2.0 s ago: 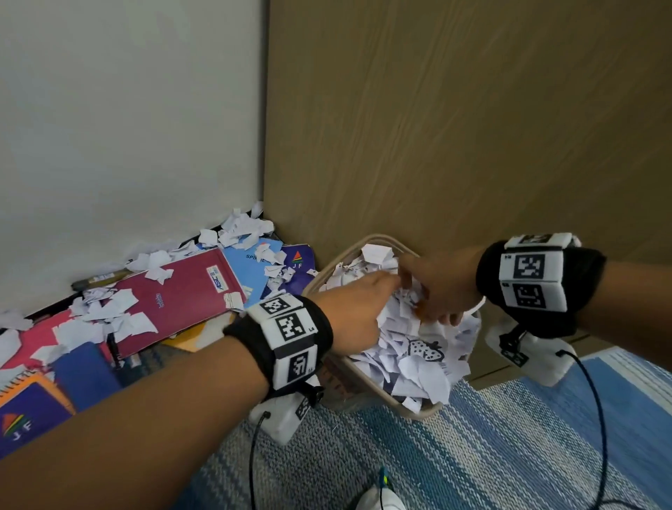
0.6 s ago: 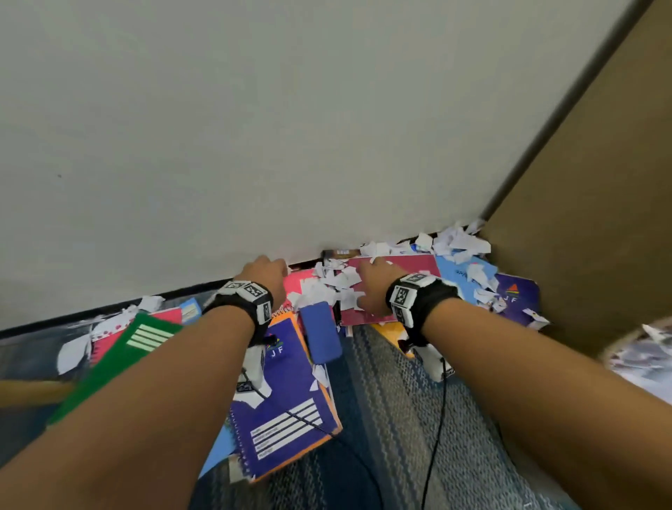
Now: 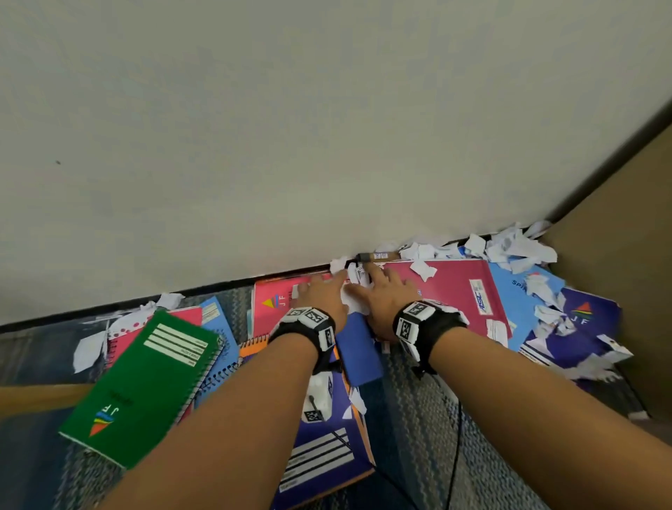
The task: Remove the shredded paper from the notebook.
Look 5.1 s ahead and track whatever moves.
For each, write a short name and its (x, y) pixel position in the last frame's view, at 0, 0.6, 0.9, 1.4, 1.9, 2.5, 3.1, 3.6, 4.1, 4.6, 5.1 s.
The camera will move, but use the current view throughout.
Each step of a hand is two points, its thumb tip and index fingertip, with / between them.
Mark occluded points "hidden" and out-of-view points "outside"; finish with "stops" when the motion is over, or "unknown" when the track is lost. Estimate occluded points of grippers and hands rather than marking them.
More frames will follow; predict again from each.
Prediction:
bunch of white paper scraps: (344, 289) (350, 285) (362, 293) (356, 292) (335, 298) (431, 222) outside outside outside hidden hidden
bunch of white paper scraps: (359, 282) (373, 294) (388, 292) (390, 295) (390, 294) (500, 233) outside outside outside hidden hidden
left hand: (341, 309)/(343, 271) (338, 303)/(348, 291) (352, 318)/(364, 261) (342, 307)/(356, 282) (327, 295)/(330, 296) (437, 221)/(436, 219) outside outside outside outside (384, 279)/(383, 283)
right hand: (365, 320)/(347, 282) (379, 301)/(373, 296) (395, 297)/(394, 295) (401, 304)/(393, 297) (401, 296)/(401, 297) (504, 233)/(499, 237) outside outside outside outside (457, 300)/(467, 299)

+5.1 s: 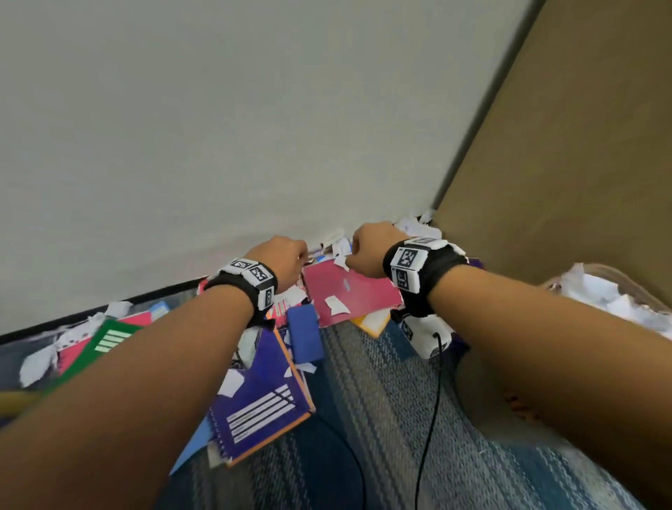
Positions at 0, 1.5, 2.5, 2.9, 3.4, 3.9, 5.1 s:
blue rectangular eraser: (304, 332) (341, 278) (363, 290) stops
purple spiral notebook: (257, 394) (257, 394) (257, 416) stops
small bunch of white paper scraps: (289, 299) (289, 299) (266, 304) (286, 307) (296, 332) (277, 311) (297, 335)
small bunch of white paper scraps: (337, 305) (337, 305) (328, 328) (325, 334) (307, 367) (315, 373) (343, 370)
left hand: (300, 257)/(301, 262) (272, 294)/(276, 290) (259, 306)/(266, 293) (285, 308)/(284, 310) (296, 332)/(294, 330) (277, 309)/(274, 314) (283, 339)/(297, 332)
right hand: (350, 261)/(359, 261) (342, 295)/(352, 270) (333, 328)/(314, 317) (329, 335)/(321, 329) (312, 369)/(301, 354) (309, 367)/(310, 365) (346, 389)/(323, 352)

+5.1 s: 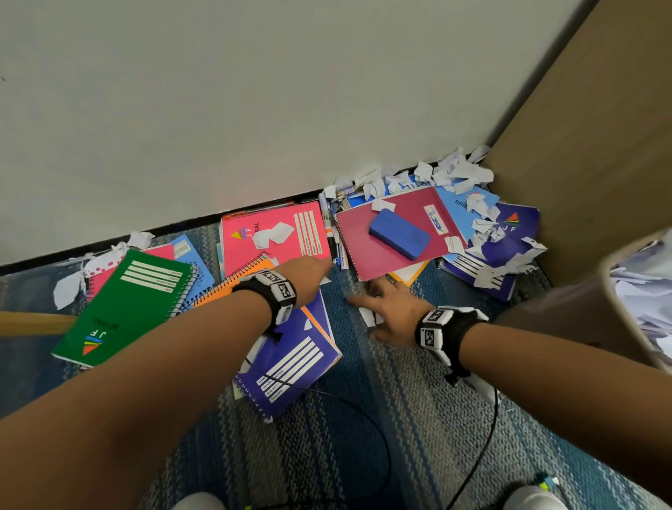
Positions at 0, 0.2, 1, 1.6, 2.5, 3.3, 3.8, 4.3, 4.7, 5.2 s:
small bunch of white paper scraps: (324, 278) (334, 270) (661, 180) outside hidden hidden hidden hidden hidden hidden
small bunch of white paper scraps: (371, 317) (371, 325) outside outside hidden hidden hidden hidden hidden hidden
handful of torn white paper: (391, 184) (391, 184) (391, 184) (391, 184) hidden (406, 178) (394, 186) (387, 186) (404, 147) (632, 191)
handful of torn white paper: (462, 170) (462, 170) (462, 170) (462, 170) (462, 170) (468, 165) (459, 164) (449, 167) (461, 106) outside
left hand: (309, 281)/(324, 274) (321, 274)/(337, 266) outside/(671, 174) outside (444, 139)/(446, 144) (398, 192)/(417, 180) (394, 191)/(392, 195) (379, 185)/(384, 184) (396, 133)/(407, 136) (613, 167)/(644, 171)
right hand: (373, 336)/(350, 297) (378, 327)/(360, 312) outside outside (510, 93)/(522, 103) (417, 176)/(456, 158) (436, 173)/(449, 170) (447, 177)/(441, 174) (464, 98)/(460, 98) outside

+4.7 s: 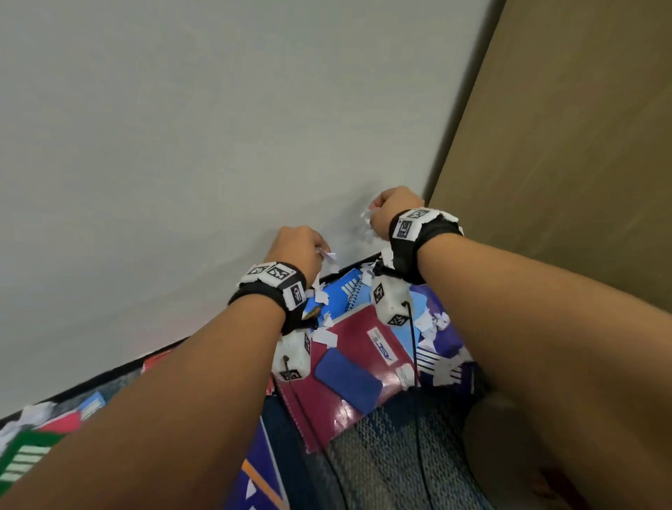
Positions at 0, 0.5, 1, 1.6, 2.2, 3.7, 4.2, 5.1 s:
handful of torn white paper: (328, 261) (539, 308) (661, 392) outside hidden hidden hidden hidden
handful of torn white paper: (372, 218) (606, 282) outside outside hidden hidden hidden hidden
clump of shredded white paper: hidden hidden (389, 304) (389, 304) (389, 304) (389, 304) (389, 304) (373, 319)
clump of shredded white paper: hidden hidden (471, 345) (471, 345) (471, 345) (471, 345) (459, 334) (416, 331)
left hand: (316, 251)/(328, 250) (507, 284)/(536, 283) (639, 421)/(666, 401) outside (626, 435)/(609, 373) (392, 267)/(401, 274) (351, 329)/(356, 311) (377, 326)/(375, 319)
right hand: (372, 211)/(370, 210) (604, 264)/(588, 256) outside outside outside/(631, 398) (420, 240)/(422, 253) (411, 341)/(428, 322) (403, 347)/(438, 309)

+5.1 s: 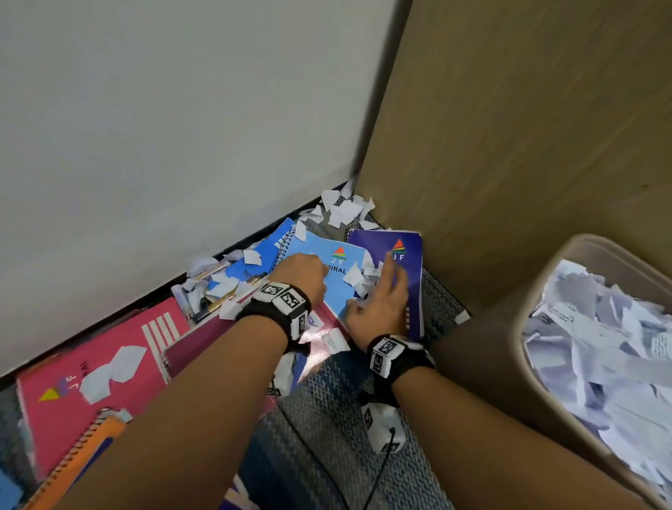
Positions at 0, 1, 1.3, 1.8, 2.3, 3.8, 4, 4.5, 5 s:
clump of shredded white paper: (318, 273) (343, 280) (345, 288) (321, 280) (296, 280) (302, 327) (305, 320) (194, 335) (205, 309)
clump of shredded white paper: (364, 279) (357, 318) (357, 338) (362, 343) (383, 343) (340, 352) (335, 356) (339, 345) (282, 305)
left hand: (323, 282)/(320, 273) (327, 281)/(348, 267) (346, 298)/(343, 292) (313, 293)/(321, 272) (292, 285)/(297, 282) (311, 344)/(294, 324) (305, 326)/(299, 324) (193, 338)/(174, 331) (195, 317)/(212, 303)
right hand: (353, 301)/(388, 255) (368, 324)/(365, 301) (339, 359)/(355, 329) (361, 366)/(351, 351) (385, 394)/(380, 370) (341, 370)/(343, 358) (340, 366)/(343, 365) (336, 355)/(341, 358) (266, 313)/(274, 315)

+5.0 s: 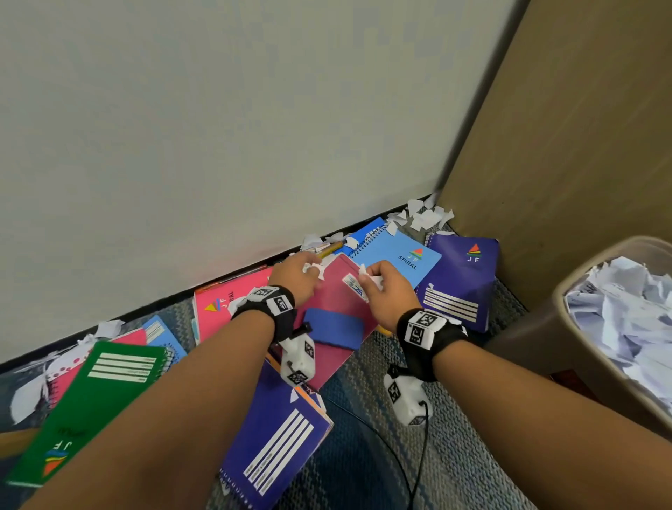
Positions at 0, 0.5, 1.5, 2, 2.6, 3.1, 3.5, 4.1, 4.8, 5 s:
maroon notebook: (331, 318) (331, 318) (341, 348) stops
gold marker pen: (329, 249) (329, 249) (329, 249) (337, 277) stops
clump of shredded white paper: (314, 269) (299, 273) (307, 255) (311, 260) (317, 245) (299, 256) (306, 254) (304, 256) (310, 262) (310, 270)
clump of shredded white paper: (369, 277) (357, 280) (365, 271) (366, 265) stops
left hand: (310, 270)/(321, 264) (293, 272)/(301, 280) (308, 253)/(306, 249) (316, 262)/(316, 269) (321, 254)/(319, 251) (301, 250)/(288, 259) (311, 259)/(306, 250) (300, 251)/(300, 262) (306, 265)/(306, 257) (320, 282)/(311, 256)
right hand: (361, 273)/(366, 277) (352, 273)/(358, 278) (366, 269)/(369, 269) (367, 261)/(370, 264) stops

